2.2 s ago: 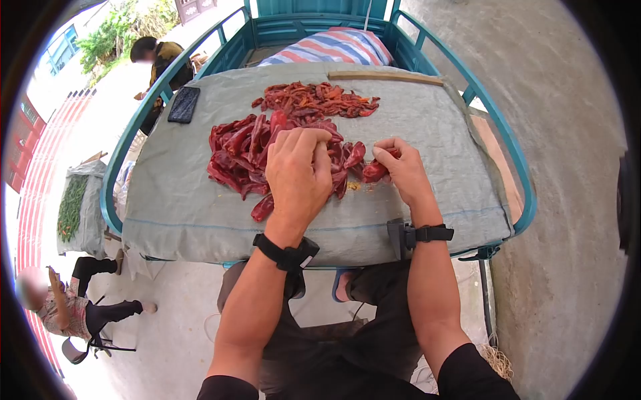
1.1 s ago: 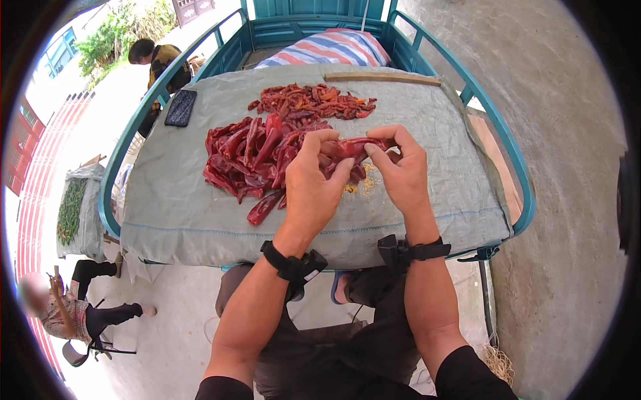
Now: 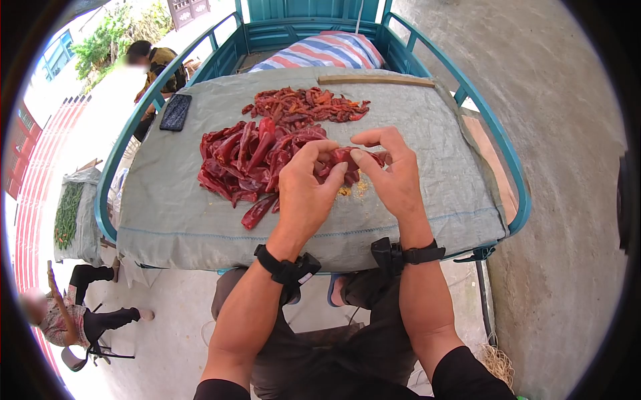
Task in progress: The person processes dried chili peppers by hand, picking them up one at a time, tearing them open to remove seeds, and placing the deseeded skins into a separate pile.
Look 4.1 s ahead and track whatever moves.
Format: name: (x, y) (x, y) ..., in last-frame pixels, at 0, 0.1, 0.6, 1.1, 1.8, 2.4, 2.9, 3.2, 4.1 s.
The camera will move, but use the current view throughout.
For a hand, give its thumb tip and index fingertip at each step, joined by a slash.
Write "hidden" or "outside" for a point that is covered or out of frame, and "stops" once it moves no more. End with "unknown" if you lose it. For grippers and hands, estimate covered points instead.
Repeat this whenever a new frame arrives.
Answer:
long dried red chili pepper: (346, 156) (343, 157) (351, 161) (352, 164) (364, 172) (380, 195) (375, 193) (372, 193) (351, 175)
left hand: (340, 166)/(335, 147) (341, 166)/(336, 149) (348, 173)/(342, 155) (343, 171)/(340, 155) (350, 174)/(349, 156) (363, 196)/(370, 182) (358, 189)/(367, 180) (356, 192)/(365, 182) (336, 172)/(336, 167)
right hand: (357, 155)/(359, 144) (353, 156)/(355, 147) (361, 151)/(359, 155) (365, 151)/(357, 158) (443, 160)/(430, 166) (415, 186)/(408, 184) (387, 210)/(393, 199) (384, 205)/(387, 200) (387, 168)/(380, 173)

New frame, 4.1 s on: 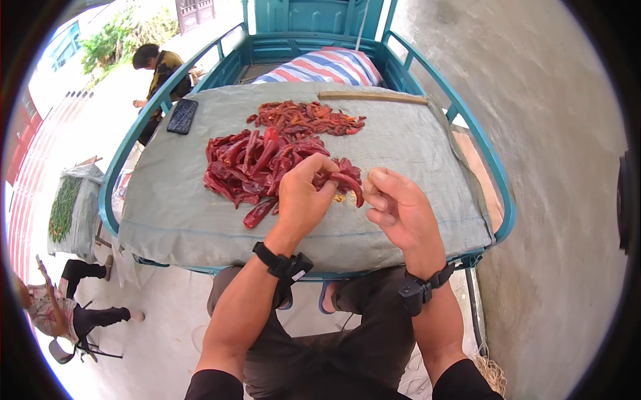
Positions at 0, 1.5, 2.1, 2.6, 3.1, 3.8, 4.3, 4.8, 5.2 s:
long dried red chili pepper: (347, 181) (325, 176) (326, 182) (321, 185) (312, 189) (305, 169) (299, 155) (315, 146) (325, 139)
left hand: (333, 178)/(334, 173) (331, 170)/(325, 164) (334, 172)/(328, 167) (333, 172)/(328, 166) (324, 172)/(320, 168) (315, 164)/(309, 158) (309, 162)/(302, 153) (312, 160)/(301, 148) (318, 159)/(305, 146)
right hand: (378, 173)/(372, 178) (152, 254)/(151, 265) (156, 253)/(152, 253) (157, 278)/(155, 275) (157, 290)/(157, 284) (238, 157)/(239, 159) (316, 158)/(318, 143) (351, 138)/(353, 136) (361, 145)/(364, 148)

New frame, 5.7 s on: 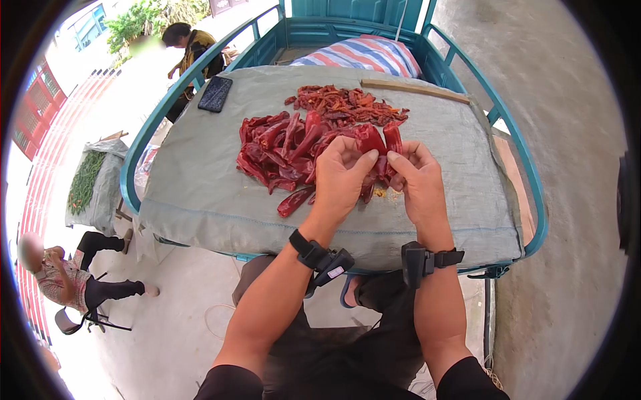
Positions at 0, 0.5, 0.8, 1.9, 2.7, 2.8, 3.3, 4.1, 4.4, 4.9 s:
long dried red chili pepper: (375, 139) (384, 143) (419, 142) (407, 159) (405, 159) (405, 159) (405, 159) (405, 159) (405, 159) hidden
dark red dried chili pepper: hidden hidden hidden hidden hidden hidden hidden (362, 182) (362, 180) (416, 139)
left hand: (374, 152)/(366, 149) (378, 157)/(376, 156) (363, 145)/(360, 137) (327, 133)/(322, 128) (341, 139)/(337, 135) (341, 139)/(338, 133) (329, 133)/(324, 128) (317, 132)/(313, 127) (320, 133)/(316, 129) (327, 136)/(323, 132)
right hand: (392, 152)/(395, 149) (387, 157)/(389, 156) (420, 152)/(422, 152) (409, 161)/(415, 165) (447, 136)/(440, 138) (488, 116)/(474, 114) (600, 121)/(590, 113) (374, 187)/(377, 166) (356, 189)/(364, 166) (405, 155)/(414, 151)

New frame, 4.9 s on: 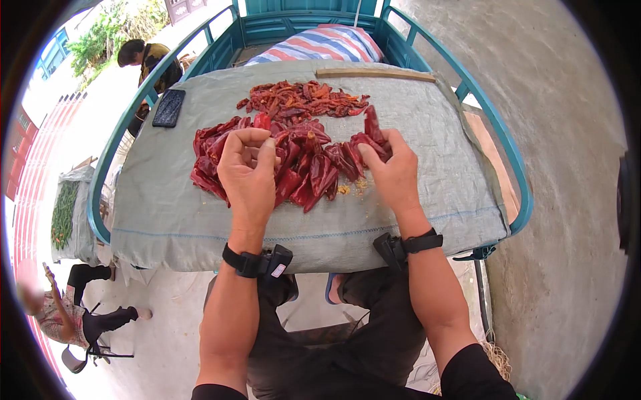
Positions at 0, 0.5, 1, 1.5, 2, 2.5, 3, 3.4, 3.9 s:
dark red dried chili pepper: (373, 128) (364, 142) (364, 142) (364, 142) (364, 142) hidden hidden hidden hidden
bunch of dried chili skins: (346, 158) (346, 158) (351, 157) (401, 130) (387, 145) (413, 150) stops
left hand: (271, 140)/(266, 136) (274, 140)/(269, 136) (289, 148)/(286, 142) (290, 148)/(286, 142) (290, 145)/(286, 141) (288, 147)/(285, 142) (302, 152)/(301, 148) (315, 159)/(312, 153) (418, 15)/outside
right hand: (363, 147)/(373, 141) (381, 147)/(391, 136) (356, 168)/(352, 150) (401, 139)/(401, 136) (378, 150)/(390, 135) (366, 157)/(368, 145) (367, 160)/(371, 149) (370, 159)/(374, 146) (380, 152)/(387, 139)

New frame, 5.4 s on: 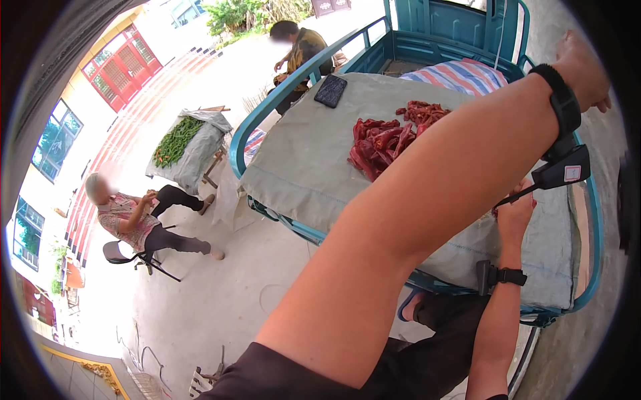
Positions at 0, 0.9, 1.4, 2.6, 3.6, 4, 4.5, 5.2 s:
right hand: (503, 186)/(510, 182) (498, 186)/(501, 181) (489, 191)/(492, 181) (485, 196)/(494, 186) (479, 174)/(481, 166) (499, 183)/(504, 170) (462, 174)/(458, 155) (502, 184)/(497, 177)

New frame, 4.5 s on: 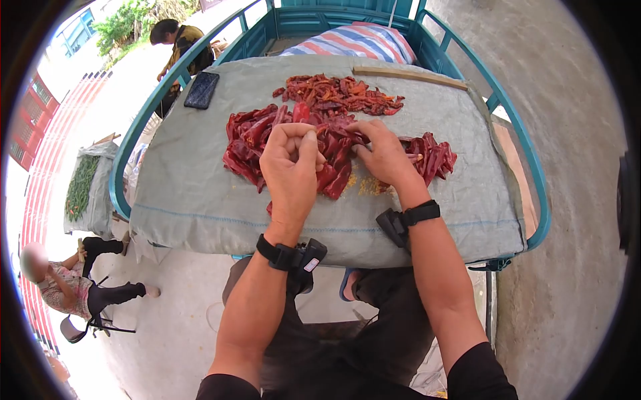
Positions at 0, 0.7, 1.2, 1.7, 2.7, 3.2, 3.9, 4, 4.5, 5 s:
wide dried red chili piece: hidden (391, 135) (456, 119) (439, 126) hidden hidden hidden hidden hidden hidden
pair of dried chili pieces: hidden (377, 150) (377, 150) (377, 150) (375, 149) (395, 139) (423, 134) stops
wrinkled dried red chili pepper: hidden hidden hidden hidden hidden (349, 158) (349, 158) (349, 158) (352, 178) (382, 165)
left hand: (312, 133)/(312, 130) (312, 134)/(313, 132) (318, 135)/(319, 133) (352, 156)/(353, 152) (341, 147)/(341, 145) (319, 137)/(319, 135) (307, 132)/(307, 132) (304, 130)/(305, 129) (298, 131)/(299, 131) (355, 161)/(352, 145)
right hand: (358, 148)/(349, 128) (411, 147)/(403, 141) (453, 128)/(448, 119) (439, 137)/(432, 133) (373, 161)/(380, 139) (403, 150)/(402, 138) (426, 142)/(428, 125) (401, 147)/(398, 128) (364, 181)/(358, 169) (396, 167)/(390, 155)

